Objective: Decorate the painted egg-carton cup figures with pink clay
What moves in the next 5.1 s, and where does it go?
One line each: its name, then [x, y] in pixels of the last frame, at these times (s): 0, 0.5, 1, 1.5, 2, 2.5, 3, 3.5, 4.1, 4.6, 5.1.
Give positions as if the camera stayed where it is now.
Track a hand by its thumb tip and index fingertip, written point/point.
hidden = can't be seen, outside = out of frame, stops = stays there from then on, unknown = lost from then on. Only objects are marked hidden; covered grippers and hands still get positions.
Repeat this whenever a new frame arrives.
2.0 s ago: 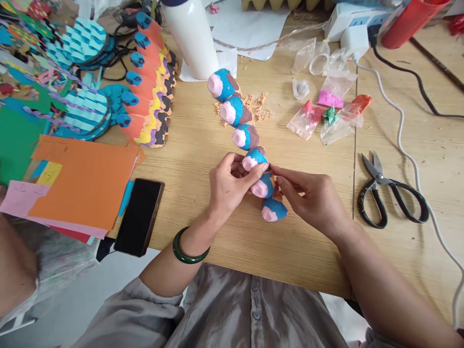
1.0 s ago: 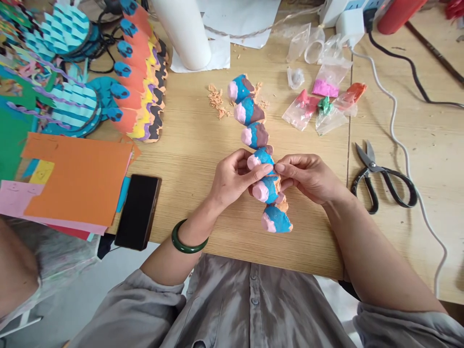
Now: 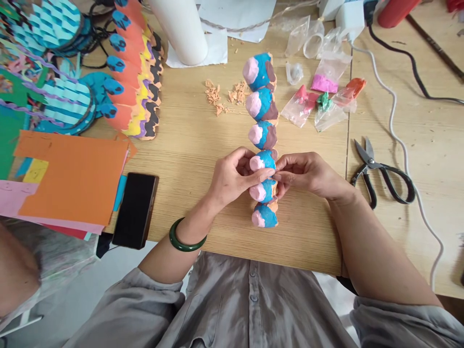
blue and pink egg-carton strip: [264, 149] [264, 149] [269, 156] [266, 153] [262, 151] [261, 150] [266, 153] [265, 153] [259, 154] [259, 154] [260, 158]
left hand: [274, 175]/[258, 167] [274, 174]/[258, 166] [276, 182]/[263, 173] [275, 176]/[258, 172] [271, 173]/[257, 168] [272, 171]/[256, 166] [275, 176]/[258, 170] [274, 175]/[257, 171] [273, 167]/[255, 169] [269, 159]/[247, 168] [259, 154]/[270, 131]
right hand: [276, 179]/[273, 179] [276, 182]/[273, 184] [276, 189]/[275, 195] [282, 174]/[273, 181] [276, 178]/[274, 182] [279, 169]/[275, 179] [275, 181]/[272, 183] [273, 183]/[270, 185] [274, 149]/[277, 166] [273, 153]/[275, 168] [279, 161]/[272, 151]

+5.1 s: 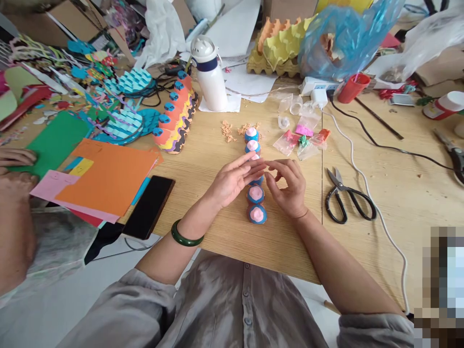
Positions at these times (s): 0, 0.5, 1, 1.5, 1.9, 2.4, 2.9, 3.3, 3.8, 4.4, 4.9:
blue and pink egg-carton strip: [254, 169] [254, 169] [254, 169] [254, 169] [254, 169] [254, 169] [254, 169] [254, 169] [254, 169] [263, 175] [267, 172]
left hand: [254, 166]/[262, 153] [263, 168]/[266, 171] [264, 170]/[259, 182] [265, 170]/[260, 179] [263, 169]/[259, 178] [266, 170]/[260, 180] [262, 168]/[259, 174] [249, 166]/[253, 162] [241, 159]/[246, 161] [250, 165]/[254, 161] [249, 157]/[253, 160]
right hand: [267, 173]/[263, 166] [269, 174]/[263, 170] [264, 178]/[259, 176] [264, 176]/[261, 176] [263, 179]/[259, 177] [262, 176]/[261, 177] [265, 172]/[263, 175] [269, 164]/[267, 167] [268, 167]/[268, 160] [272, 167]/[275, 162] [272, 168]/[278, 163]

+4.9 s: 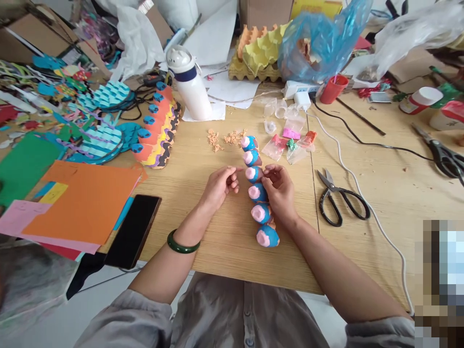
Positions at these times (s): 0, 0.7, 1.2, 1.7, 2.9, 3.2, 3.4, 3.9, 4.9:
blue and pink egg-carton strip: [256, 184] [244, 185] [244, 185] [244, 185] [234, 193] [236, 195] [240, 195] [244, 197] [244, 197]
left hand: [237, 167]/[242, 170] [250, 178]/[250, 175] [252, 181]/[254, 171] [249, 180]/[254, 171] [243, 176]/[252, 174] [246, 176]/[256, 177] [244, 177]/[257, 176] [249, 180]/[259, 180] [249, 182]/[257, 181]
right hand: [262, 176]/[267, 171] [272, 178]/[261, 162] [272, 180]/[255, 164] [271, 178]/[256, 162] [239, 191]/[240, 192] [248, 182]/[248, 192] [253, 178]/[253, 189] [256, 179]/[259, 191] [259, 178]/[255, 187]

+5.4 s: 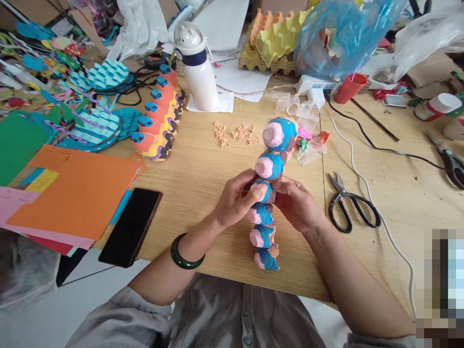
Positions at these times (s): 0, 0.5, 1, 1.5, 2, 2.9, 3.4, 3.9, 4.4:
blue and pink egg-carton strip: [263, 203] [263, 201] [263, 202] [263, 203] [265, 205] [249, 186] stops
left hand: [267, 185]/[266, 190] [264, 181]/[267, 184] [265, 182]/[263, 189] [265, 182]/[263, 189] [272, 187]/[266, 191] [253, 166]/[241, 183] [252, 165]/[239, 182] [250, 164]/[235, 183] [253, 168]/[246, 182]
right hand: [271, 184]/[270, 190] [277, 178]/[269, 186] [272, 182]/[271, 190] [276, 178]/[268, 187] [269, 185]/[267, 187] [260, 183]/[258, 183] [267, 180]/[263, 176] [297, 167]/[291, 161] [276, 147]/[273, 141]

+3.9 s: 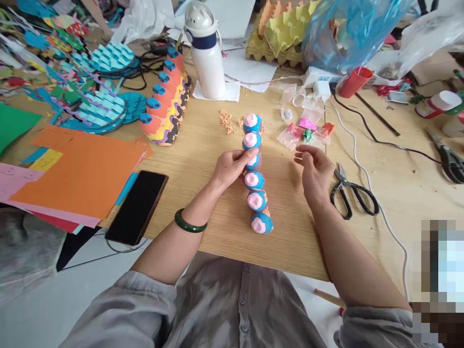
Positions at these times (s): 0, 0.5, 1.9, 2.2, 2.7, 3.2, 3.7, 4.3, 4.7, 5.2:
blue and pink egg-carton strip: [254, 171] [255, 172] [259, 177] [259, 177] [259, 177] [259, 177] [259, 177] [261, 173] [263, 162] [263, 161]
left hand: [258, 149]/[242, 168] [260, 153]/[252, 168] [261, 159]/[251, 157] [292, 184]/[291, 196] outside/[368, 325] [298, 272]/[291, 232] [258, 206]/[247, 178] [262, 184]/[259, 161] [262, 155]/[257, 143] [267, 167]/[261, 131]
right hand: [303, 155]/[297, 149] [284, 134]/[281, 128] [287, 167]/[280, 163] [285, 166]/[281, 165] [285, 167]/[278, 165] [286, 163]/[279, 164] [286, 168]/[277, 165] [283, 168]/[275, 166] [286, 165]/[278, 161] [265, 172]/[261, 162]

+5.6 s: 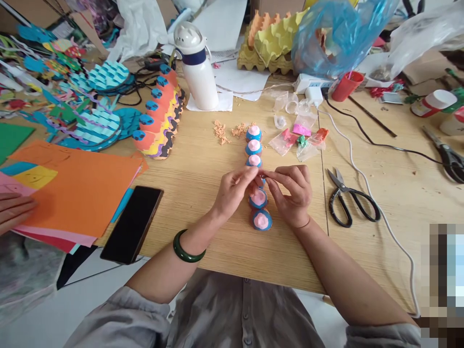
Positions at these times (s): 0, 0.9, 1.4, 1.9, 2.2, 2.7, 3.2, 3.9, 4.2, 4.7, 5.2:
blue and pink egg-carton strip: [256, 171] [256, 171] [256, 171] [256, 171] [256, 171] [256, 171] [252, 178] [266, 179] [267, 174] [245, 153] [233, 147]
left hand: [258, 168]/[264, 178] [265, 175]/[267, 172] [266, 176]/[267, 179] [267, 175]/[263, 185] [267, 176]/[263, 186] [247, 169]/[247, 173] [257, 177]/[245, 190] [268, 179]/[263, 193] [268, 182]/[259, 181] [255, 164]/[241, 162] [246, 157]/[232, 158]
right hand: [268, 178]/[263, 174] [269, 177]/[266, 180] [268, 179]/[264, 175] [267, 180]/[264, 178] [266, 180]/[262, 180] [275, 166]/[276, 172] [272, 166]/[272, 171] [272, 175]/[271, 178] [274, 177]/[272, 179] [263, 181]/[261, 180] [265, 186]/[251, 172]

